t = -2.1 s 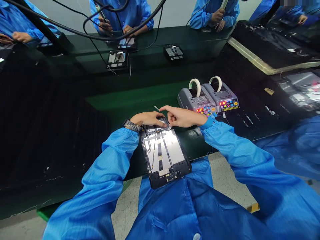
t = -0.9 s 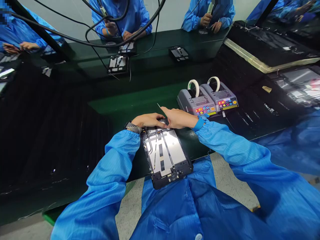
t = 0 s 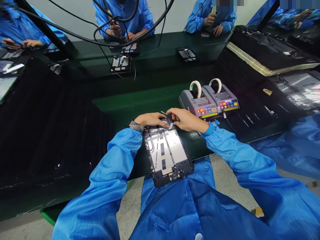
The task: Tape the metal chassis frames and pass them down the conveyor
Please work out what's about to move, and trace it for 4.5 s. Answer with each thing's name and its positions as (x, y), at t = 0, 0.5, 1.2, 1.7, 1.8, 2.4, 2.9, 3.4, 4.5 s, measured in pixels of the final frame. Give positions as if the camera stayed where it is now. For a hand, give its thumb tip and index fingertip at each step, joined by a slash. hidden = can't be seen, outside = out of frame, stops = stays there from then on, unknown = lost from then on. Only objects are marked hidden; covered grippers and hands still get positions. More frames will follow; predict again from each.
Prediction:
short white tape strip: (163, 112) (169, 110) (167, 105) (137, 119) (136, 118) (137, 120) (143, 132) (144, 131) (145, 131)
left hand: (170, 127)/(169, 122) (170, 127)/(168, 123) (167, 122)/(166, 116) (140, 129)/(139, 118) (144, 133)/(141, 122) (148, 134)/(145, 125) (148, 134)/(143, 123) (148, 135)/(147, 128) (147, 135)/(149, 131)
right hand: (175, 123)/(166, 115) (177, 124)/(171, 114) (171, 128)/(168, 109) (151, 134)/(140, 122) (150, 132)/(139, 121) (152, 131)/(139, 124) (154, 139)/(148, 134) (156, 136)/(148, 135) (157, 133)/(149, 135)

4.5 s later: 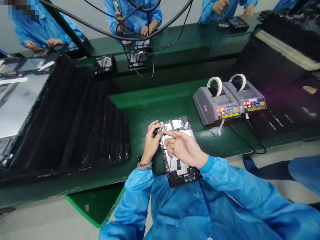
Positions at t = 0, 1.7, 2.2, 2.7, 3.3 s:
metal tablet chassis frame: (180, 152) (188, 148) (191, 138) (181, 150) (176, 151)
right hand: (174, 132)/(165, 133) (200, 140)/(192, 137) (191, 148)/(195, 133) (192, 151)/(194, 134) (192, 148)/(192, 124)

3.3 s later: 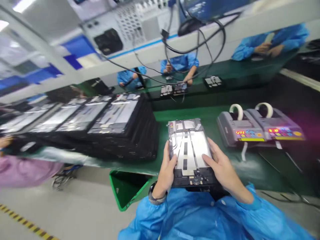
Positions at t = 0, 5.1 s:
right hand: (203, 154)/(207, 137) (243, 146)/(242, 148)

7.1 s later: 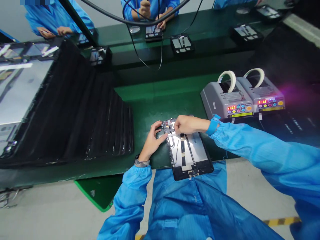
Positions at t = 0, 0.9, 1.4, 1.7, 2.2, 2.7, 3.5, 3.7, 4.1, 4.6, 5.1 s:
long white tape strip: (173, 133) (176, 132) (177, 134) stops
left hand: (167, 134)/(163, 123) (171, 136)/(165, 116) (192, 160)/(190, 142) (195, 159)/(191, 141) (194, 158)/(191, 141) (183, 154)/(180, 138) (189, 155)/(187, 140) (189, 155)/(187, 140) (191, 158)/(190, 143) (192, 154)/(190, 140) (192, 153)/(190, 138)
right hand: (178, 133)/(178, 135) (185, 133)/(183, 133) (187, 132)/(184, 127) (188, 132)/(185, 127) (189, 130)/(184, 126) (178, 131)/(187, 121) (187, 136)/(196, 129) (189, 135)/(197, 128) (187, 135)/(195, 127) (187, 133)/(193, 124) (192, 130)/(196, 124)

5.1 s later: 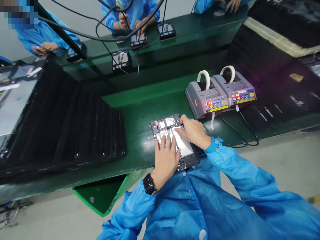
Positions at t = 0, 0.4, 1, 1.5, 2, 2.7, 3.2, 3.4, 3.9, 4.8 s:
short white tape strip: (238, 108) (238, 108) (238, 108) (238, 108) (238, 108) (238, 107) (252, 106) (252, 104) (253, 106) (172, 93)
short white tape strip: hidden hidden hidden hidden hidden hidden hidden (237, 107) (231, 112) (177, 107)
left hand: (178, 149)/(176, 136) (178, 148)/(176, 134) (178, 147)/(175, 133) (177, 150)/(176, 138) (178, 154)/(178, 141) (160, 137)/(151, 123) (154, 129)/(150, 123) (154, 130)/(149, 124) (153, 128)/(148, 121) (176, 122)/(173, 114)
right hand: (177, 128)/(180, 122) (175, 130)/(179, 125) (184, 137)/(175, 133) (184, 136)/(175, 130) (175, 127)/(174, 127) (240, 108)/(237, 113) (247, 110)/(246, 112) (242, 107)/(247, 109) (233, 114)/(246, 112) (177, 119)/(174, 95)

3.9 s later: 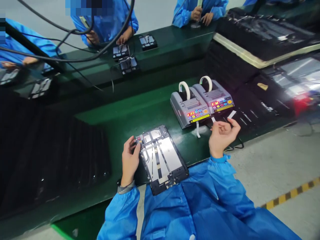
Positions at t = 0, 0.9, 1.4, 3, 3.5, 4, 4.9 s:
short white tape strip: (231, 115) (153, 107) (154, 102) (148, 114) (150, 114) (152, 108) (153, 113)
short white tape strip: (214, 120) (161, 120) (159, 121) (159, 129) (160, 129) hidden hidden
left hand: (139, 144)/(133, 136) (162, 134)/(159, 125) (162, 135)/(159, 125) unknown
right hand: (215, 123)/(227, 120) (163, 132)/(156, 109) (164, 126)/(155, 107) (165, 134)/(151, 118) (164, 135)/(153, 117) (164, 135)/(156, 114) (157, 139)/(153, 117)

